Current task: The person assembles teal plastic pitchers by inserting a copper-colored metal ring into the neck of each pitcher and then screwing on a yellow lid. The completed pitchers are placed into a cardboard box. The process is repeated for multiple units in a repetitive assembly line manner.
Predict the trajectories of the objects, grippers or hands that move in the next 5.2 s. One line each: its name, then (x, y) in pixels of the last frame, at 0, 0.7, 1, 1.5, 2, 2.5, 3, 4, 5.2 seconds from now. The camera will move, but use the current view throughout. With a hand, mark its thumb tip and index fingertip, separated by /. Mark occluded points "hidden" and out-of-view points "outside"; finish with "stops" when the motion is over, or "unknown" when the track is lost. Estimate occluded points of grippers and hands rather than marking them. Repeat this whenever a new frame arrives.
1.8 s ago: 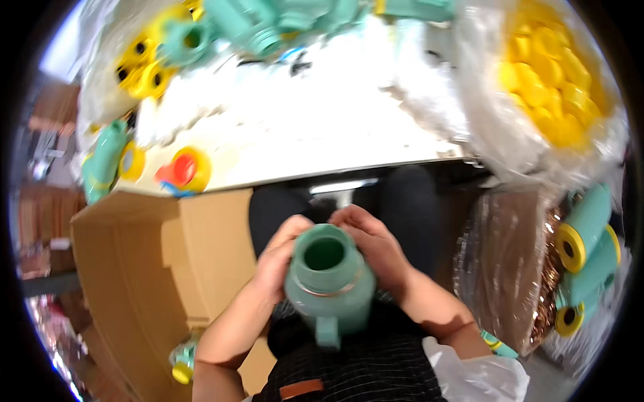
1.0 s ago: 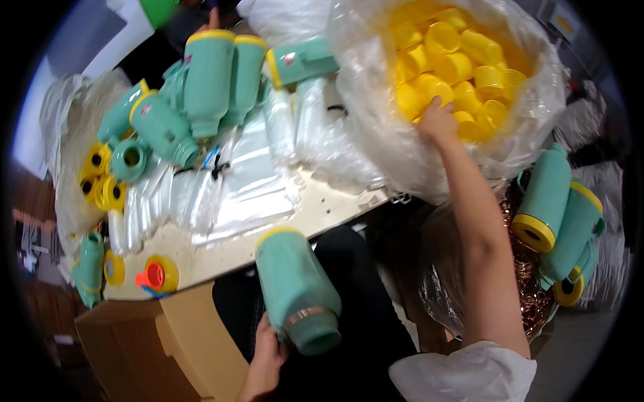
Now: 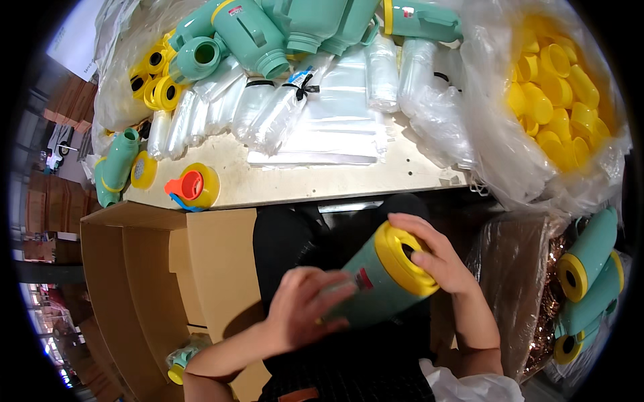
teal pitcher with yellow base: (380, 281) (378, 279) (378, 279) (378, 279) (378, 279) (378, 279) (183, 295) hidden hidden
teal pitcher with yellow base: (589, 253) (589, 253) (589, 253) (589, 253) (589, 253) (589, 253) (591, 254) (596, 254) (310, 294)
clear plastic bag: hidden (340, 134) (342, 134) (344, 136) (364, 153) (391, 212) (169, 280) hidden hidden
left hand: (337, 312)/(348, 284) (345, 137)/(354, 152) (334, 150)/(330, 147) (338, 145)/(346, 156) (357, 191)/(364, 203) (333, 258)/(329, 231) (176, 331)/(171, 316) (168, 294)/(160, 288) (273, 248)/(276, 216)
right hand: (418, 256)/(402, 218) (376, 179)/(379, 178) (384, 184)/(386, 187) (374, 182)/(380, 180) (377, 208)/(377, 192) (425, 271)/(422, 265) (272, 371)/(244, 328) (579, 252)/(605, 250) (435, 171)/(435, 169)

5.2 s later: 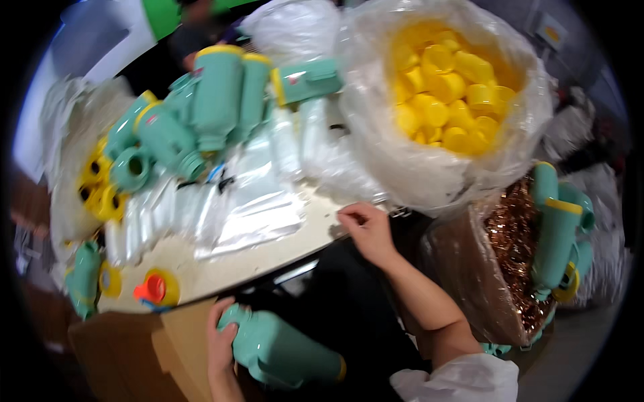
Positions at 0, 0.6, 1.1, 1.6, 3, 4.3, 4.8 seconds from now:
teal pitcher with yellow base: (284, 352) (293, 340) (297, 341) (302, 342) (310, 351) (295, 290) (253, 303)
copper metal ring: hidden hidden (492, 215) (492, 190) (303, 343) hidden (307, 346)
left hand: (237, 323)/(233, 298) (254, 292)/(257, 281) (258, 297)/(259, 285) (259, 299)/(264, 283) (275, 336)/(274, 311) (292, 331)/(278, 305) (251, 344)/(231, 318)
right hand: (346, 217)/(347, 215) (516, 216)/(518, 220) (495, 211)/(497, 218) (501, 210)/(497, 209) (316, 311)/(307, 303) unknown

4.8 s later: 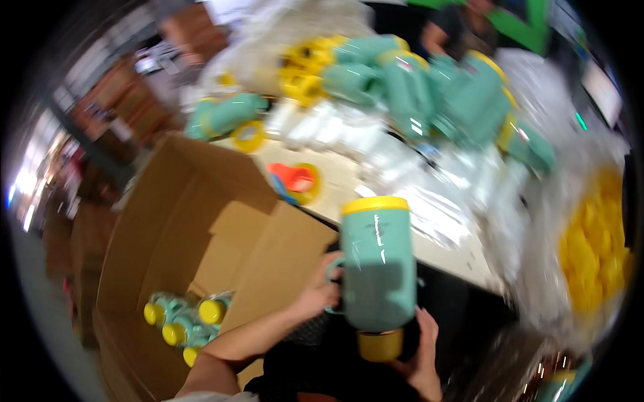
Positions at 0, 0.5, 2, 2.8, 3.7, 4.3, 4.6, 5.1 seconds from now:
teal pitcher with yellow base: (377, 264) (417, 331) (419, 329) (409, 308) (221, 350) (222, 302) stops
teal pitcher with yellow base: (471, 97) (471, 97) (471, 97) (471, 97) (471, 97) (485, 188) (416, 338) (396, 329)
yellow plastic lid: (380, 344) hidden hidden hidden (218, 334) (214, 305) stops
clear plastic bag: hidden (456, 207) (457, 227) (426, 291) (223, 352) hidden hidden hidden
left hand: (343, 290)/(352, 258) (444, 257)/(446, 250) (452, 273)/(450, 262) (372, 326)/(375, 296) (231, 296)/(227, 298) (329, 233)/(323, 197) (408, 324)/(424, 294) (409, 305)/(421, 272)
right hand: (392, 351)/(425, 310) (448, 335)/(455, 295) (457, 276)/(465, 268) (393, 350)/(412, 334) (454, 200)/(464, 186) (510, 225)/(517, 205) (393, 346)/(400, 335) (540, 369)/(538, 373)

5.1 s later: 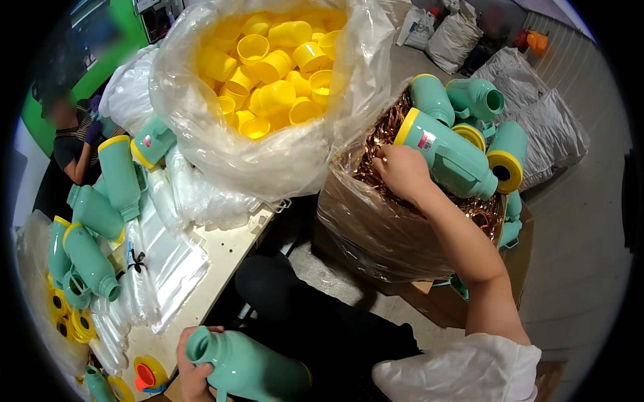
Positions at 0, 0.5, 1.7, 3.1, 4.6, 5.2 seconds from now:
teal pitcher with yellow base: (252, 369) (263, 363) (261, 356) (270, 358) (214, 359) (276, 334)
copper metal ring: hidden (390, 140) (261, 357) (258, 354) (282, 371) hidden
clear plastic bag: hidden hidden hidden hidden (169, 278) (185, 269)
left hand: (212, 368)/(206, 331) (226, 353)/(209, 325) (249, 355)/(225, 334) (219, 335)/(219, 328) (242, 393)/(221, 378) (184, 279)/(188, 284)
right hand: (382, 163)/(388, 163) (389, 139)/(390, 139) (260, 340)/(242, 319) (234, 332)/(226, 311) (305, 351)/(273, 315) (238, 290)/(227, 291)

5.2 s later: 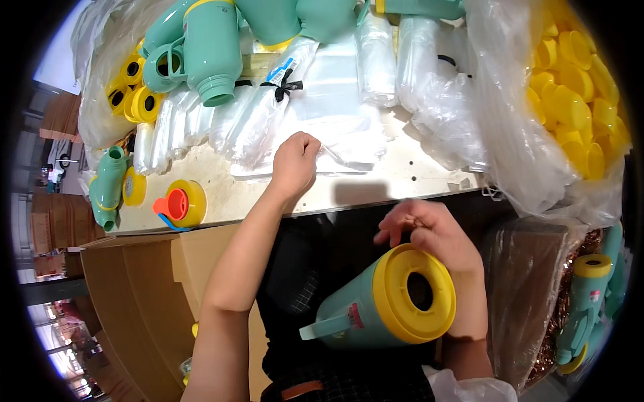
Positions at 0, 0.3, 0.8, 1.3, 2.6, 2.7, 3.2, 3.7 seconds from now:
teal pitcher with yellow base: (380, 304) (380, 304) (380, 304) (279, 298) (190, 294) stops
teal pitcher with yellow base: (212, 48) (212, 48) (212, 48) (212, 48) (226, 107) (229, 257) (321, 343) (334, 333)
clear plastic bag: (332, 136) (343, 138) (397, 196) (252, 274) (187, 275) stops
left hand: (317, 142)/(314, 148) (335, 154)/(341, 168) (343, 236)/(342, 235) (275, 344)/(250, 327) (151, 290)/(140, 283) (151, 295)/(136, 274) (270, 335)/(290, 252) (311, 294)/(320, 247)
right hand: (403, 244)/(388, 230) (361, 192)/(369, 190) (469, 194)/(467, 199) (332, 342)/(332, 294) (331, 155)/(345, 70) (353, 250)/(359, 114) (572, 287)/(571, 285) (572, 231)/(570, 236)

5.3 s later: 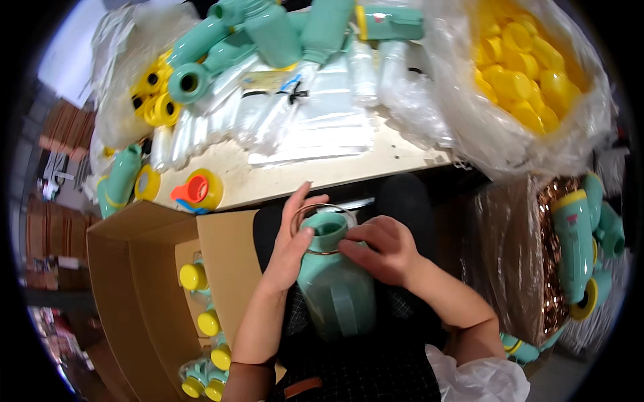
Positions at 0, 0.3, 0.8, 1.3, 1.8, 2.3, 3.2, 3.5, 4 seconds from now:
teal pitcher with yellow base: (335, 281) (320, 287) (324, 288) (339, 290) (395, 234) (349, 244) (373, 252) (376, 240) (373, 235)
yellow plastic lid: hidden hidden hidden hidden (532, 78) (537, 69) (342, 292) hidden hidden
copper metal ring: (324, 229) (310, 253) (322, 282) (338, 293) (393, 237) (365, 300) hidden hidden hidden
clear plastic bag: hidden hidden hidden hidden hidden hidden (332, 117) (332, 117) (350, 117)
left hand: (303, 221)/(310, 187) (294, 252)/(296, 220) (305, 280)/(295, 245) (306, 260)/(325, 243) (298, 234)/(299, 220) (323, 264)/(324, 246) (328, 276)/(338, 244) (354, 172)/(348, 166) (336, 137)/(343, 146)
right hand: (357, 247)/(348, 244) (343, 252)/(342, 242) (346, 265)/(349, 249) (342, 239)/(339, 236) (389, 257)/(409, 187) (515, 95)/(521, 66) (425, 214)/(412, 191) (409, 239)/(395, 182) (370, 171)/(373, 165)

